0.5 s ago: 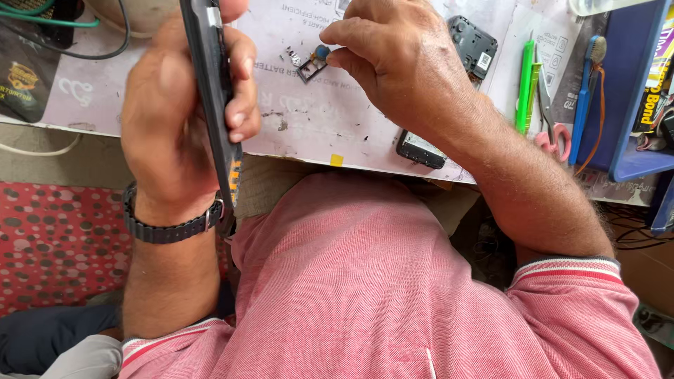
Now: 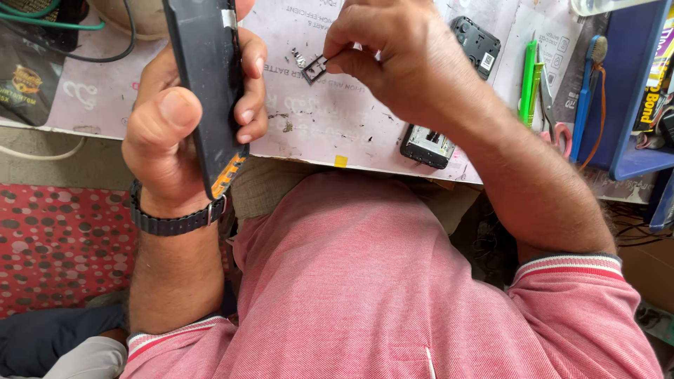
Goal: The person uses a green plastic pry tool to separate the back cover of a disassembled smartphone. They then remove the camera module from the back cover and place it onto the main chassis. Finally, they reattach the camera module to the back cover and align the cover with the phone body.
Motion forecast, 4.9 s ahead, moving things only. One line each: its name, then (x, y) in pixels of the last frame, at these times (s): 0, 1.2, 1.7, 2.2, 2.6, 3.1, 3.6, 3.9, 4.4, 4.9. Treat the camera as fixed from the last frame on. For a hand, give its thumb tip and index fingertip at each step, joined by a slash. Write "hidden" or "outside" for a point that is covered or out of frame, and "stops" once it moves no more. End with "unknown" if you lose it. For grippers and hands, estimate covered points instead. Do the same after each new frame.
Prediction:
black phone back cover: (209, 89) (172, 141) (155, 141) (166, 136) (144, 150) (159, 151) (172, 141) (186, 133) (435, 105) (441, 97)
small blue round sensor module with flex cable: hidden (463, 86) (455, 80) (458, 64) (453, 74) (446, 85) (445, 83) (446, 83) hidden hidden
left hand: (173, 99)/(239, 16) (130, 201)/(189, 61) (142, 111)/(186, 96) (136, 115)/(187, 54) (133, 96)/(185, 114) (141, 143)/(190, 106) (143, 198)/(199, 79) (149, 189)/(208, 66) (415, 110)/(417, 51) (420, 168)/(442, 67)
right hand: (334, 63)/(338, 52) (473, 84)/(476, 72) (467, 76)/(464, 67) (466, 57)/(458, 56) unknown

